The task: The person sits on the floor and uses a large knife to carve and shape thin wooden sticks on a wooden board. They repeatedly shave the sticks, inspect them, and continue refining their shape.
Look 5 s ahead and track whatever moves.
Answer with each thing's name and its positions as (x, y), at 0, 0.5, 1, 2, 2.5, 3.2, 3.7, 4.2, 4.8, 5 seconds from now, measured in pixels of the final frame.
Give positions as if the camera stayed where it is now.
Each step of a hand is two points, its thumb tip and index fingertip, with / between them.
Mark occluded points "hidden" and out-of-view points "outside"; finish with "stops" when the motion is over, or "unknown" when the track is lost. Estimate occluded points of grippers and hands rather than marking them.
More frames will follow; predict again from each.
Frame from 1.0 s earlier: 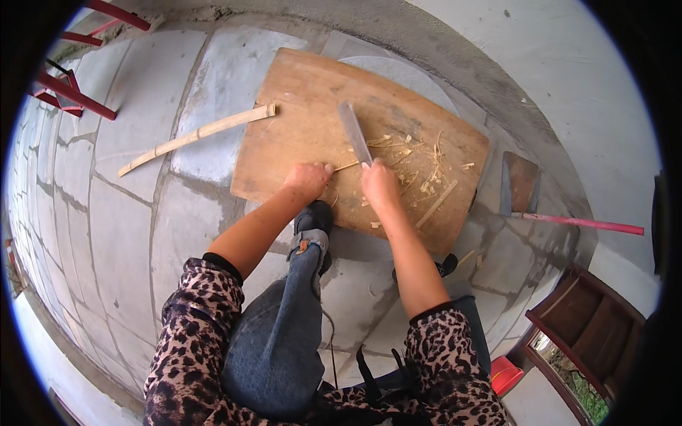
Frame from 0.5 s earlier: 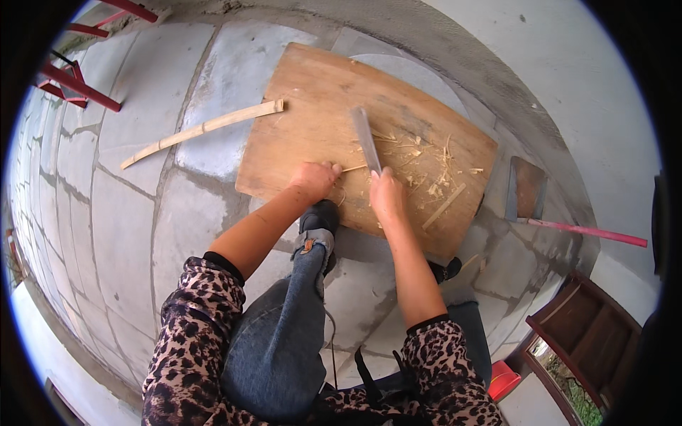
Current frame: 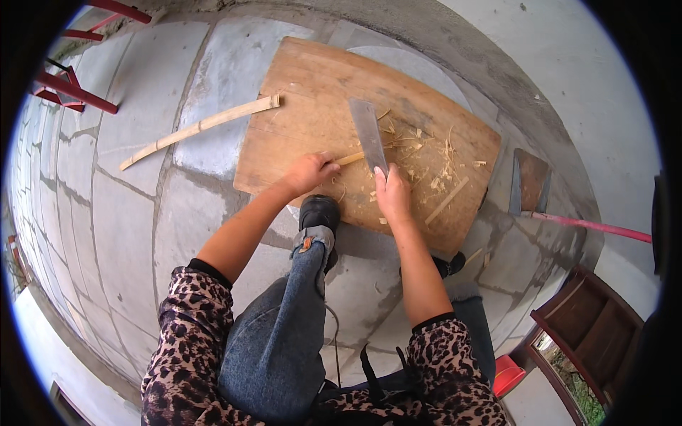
large steel cleaver: (369, 136) (360, 137) (360, 137) (350, 132) (349, 132) (350, 133) (344, 113) (352, 110) (346, 138) (343, 132)
left hand: (338, 167)/(330, 168) (329, 173)/(331, 168) stops
right hand: (379, 169)/(387, 169) (370, 169)/(380, 173) (370, 169)/(380, 172) (364, 159)/(374, 162) (367, 157)/(376, 160) (366, 158)/(378, 160) (360, 148)/(371, 152) (364, 150)/(372, 153) (361, 161)/(372, 164) (360, 160)/(370, 163)

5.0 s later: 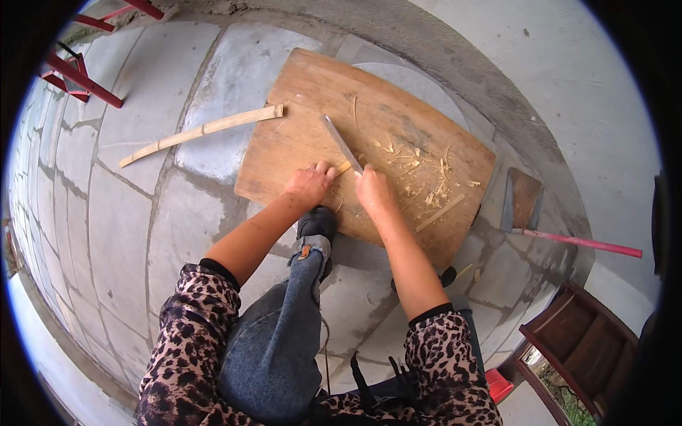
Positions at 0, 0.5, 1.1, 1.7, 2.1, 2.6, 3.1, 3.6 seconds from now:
large steel cleaver: (343, 145) (348, 140) (348, 142) (351, 144) (361, 122) (376, 150) (380, 169) (378, 162)
short flat bamboo stick: (338, 170) (329, 175) (331, 173) (330, 175) (331, 173) (327, 174) (329, 178) (342, 202)
left hand: (327, 183)/(325, 175) (322, 184)/(316, 179) (323, 182)/(324, 177) (321, 181)/(322, 176) (324, 183)/(325, 178) (319, 184)/(319, 178) (328, 191)/(326, 184) (340, 203)/(351, 214)
right hand: (358, 173)/(367, 177) (361, 172)/(371, 175) (361, 171)/(370, 174) (359, 170)/(369, 176) (363, 162)/(373, 168) (381, 183)/(391, 186) (378, 203)/(388, 189) (375, 178)/(374, 176)

